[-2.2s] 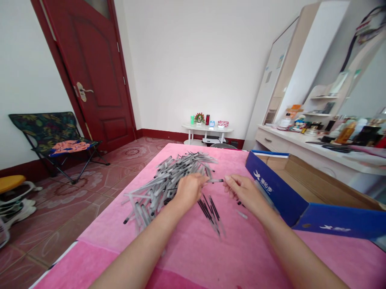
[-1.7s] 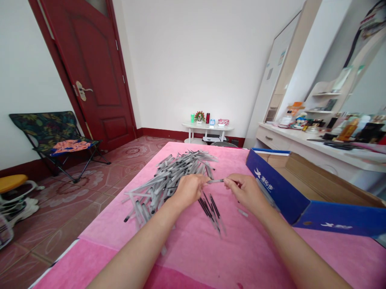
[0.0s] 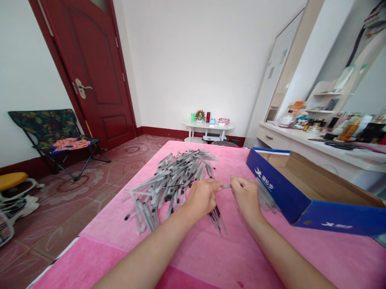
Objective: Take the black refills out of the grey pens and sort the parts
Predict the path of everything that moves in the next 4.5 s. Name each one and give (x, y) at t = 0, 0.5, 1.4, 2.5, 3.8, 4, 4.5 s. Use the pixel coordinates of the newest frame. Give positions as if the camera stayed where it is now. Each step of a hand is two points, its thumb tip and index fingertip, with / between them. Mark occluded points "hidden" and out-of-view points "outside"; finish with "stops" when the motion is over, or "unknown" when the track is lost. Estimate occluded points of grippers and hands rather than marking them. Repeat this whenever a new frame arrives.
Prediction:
grey pen: (223, 187) (212, 182) (212, 183) (204, 180) (199, 178) (198, 176) (208, 177)
black refill: hidden hidden hidden hidden (220, 187) (223, 189) (228, 193)
left hand: (217, 190)/(224, 191) (207, 181)/(208, 185) (207, 182)/(209, 186) (208, 177)/(210, 184) (197, 177)/(202, 179) (195, 176)/(200, 176) (204, 183)/(211, 182)
right hand: (233, 178)/(238, 192) (221, 183)/(222, 182) (221, 183)/(222, 188) (244, 182)/(243, 181) (230, 193)/(233, 198) unknown

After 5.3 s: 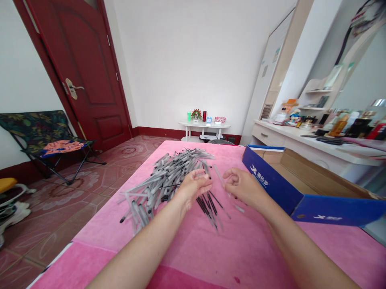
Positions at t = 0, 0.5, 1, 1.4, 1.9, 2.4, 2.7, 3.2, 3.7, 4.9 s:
grey pen: (220, 177) (251, 182) hidden hidden hidden hidden hidden hidden hidden hidden
bunch of black refills: (207, 207) (212, 217) (189, 218) (189, 212) (189, 213) (190, 212) (191, 214) stops
pile of grey pens: (167, 177) (167, 177) (167, 177) (167, 177) (160, 178) (156, 180) (160, 176) (162, 178) (172, 172) (173, 168)
left hand: (209, 176)/(205, 171) (218, 208)/(219, 209) (198, 208)/(195, 212) (186, 183)/(183, 188) (174, 212)/(177, 206) (159, 237)/(172, 218) (168, 218)/(178, 205) (140, 217)/(135, 184) (157, 191)/(151, 173) (156, 190)/(150, 195)
right hand: (228, 186)/(225, 180) (260, 188)/(257, 187) (221, 208)/(219, 207) (209, 212)/(211, 208) (197, 212)/(199, 215) (184, 231)/(181, 222) (185, 228)/(181, 220) (185, 225)/(181, 203) (186, 223)/(184, 199) (187, 223)/(184, 202)

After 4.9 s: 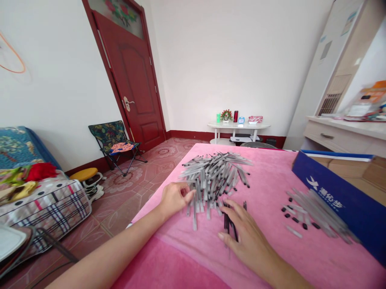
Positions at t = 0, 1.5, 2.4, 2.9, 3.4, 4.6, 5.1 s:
grey pen: (191, 197) (233, 180) (201, 162) (228, 177) (235, 184) (231, 188) (230, 187)
left hand: (193, 192)/(188, 196) (244, 194)/(247, 192) (213, 167)/(215, 169) (234, 182)/(237, 180) (240, 188)/(243, 188) (241, 188)/(246, 188) (234, 184)/(239, 189)
right hand: (226, 233)/(221, 209) (254, 199)/(246, 210) (251, 204)/(258, 216) (309, 195)/(305, 185) (293, 199)/(286, 190) (259, 192)/(256, 205) (252, 203)/(251, 207)

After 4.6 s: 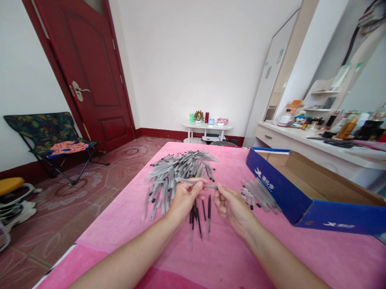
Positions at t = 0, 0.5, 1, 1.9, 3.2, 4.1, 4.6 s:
grey pen: (195, 183) (194, 183) (194, 182) (194, 182) (191, 181) (195, 181) (236, 179)
left hand: (203, 183)/(208, 181) (197, 179)/(203, 183) (199, 181)/(203, 184) (198, 181)/(202, 183) (194, 177)/(198, 182) (197, 178)/(200, 183) (206, 186)/(207, 187)
right hand: (218, 184)/(216, 196) (212, 195)/(212, 198) (210, 193)/(212, 196) (210, 194)/(212, 194) (213, 200)/(221, 208) (209, 202)/(211, 206) (244, 188)/(247, 193)

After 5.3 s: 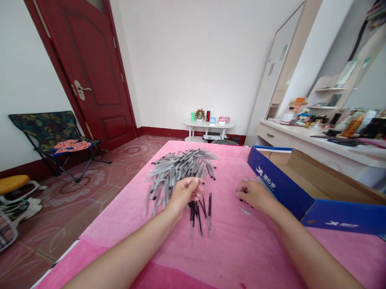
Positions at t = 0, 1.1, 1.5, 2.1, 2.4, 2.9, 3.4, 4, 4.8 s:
grey pen: hidden (196, 180) (223, 182) (226, 182) (221, 178) (201, 176) (198, 178) (185, 168) (192, 175)
left hand: (199, 178)/(203, 181) (193, 180)/(187, 187) (211, 198)/(207, 205) (221, 202)/(215, 210) (207, 183)/(207, 188) (201, 177)/(206, 172) (207, 184)/(209, 186) (190, 169)/(193, 172) (196, 176)/(200, 179)
right hand: (241, 193)/(239, 196) (214, 197)/(212, 199) (220, 182)/(217, 185) (224, 180)/(221, 183) (227, 179)/(223, 178) (217, 186)/(216, 189) (209, 194)/(209, 208) (217, 183)/(213, 186) (244, 192)/(249, 196)

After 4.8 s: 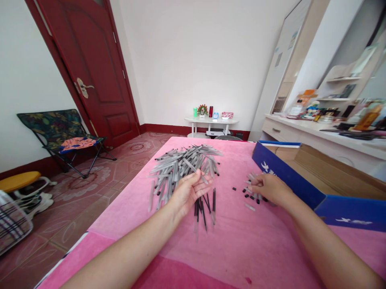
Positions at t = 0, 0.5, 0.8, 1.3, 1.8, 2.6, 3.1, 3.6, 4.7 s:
grey pen: (195, 170) (220, 181) (223, 179) (198, 173) (199, 175) stops
left hand: (200, 172)/(204, 174) (221, 191)/(220, 199) (211, 179)/(220, 187) (211, 181)/(217, 180) (207, 180)/(212, 182) (208, 182)/(212, 182) (208, 183)/(212, 182) (205, 180)/(209, 180) (208, 184)/(212, 184)
right hand: (249, 187)/(254, 192) (236, 170)/(232, 172) (239, 170)/(240, 173) (219, 182)/(218, 193) (218, 193)/(218, 197) (216, 187)/(216, 198) (216, 186)/(216, 198) (214, 189)/(215, 198) (212, 192)/(218, 198)

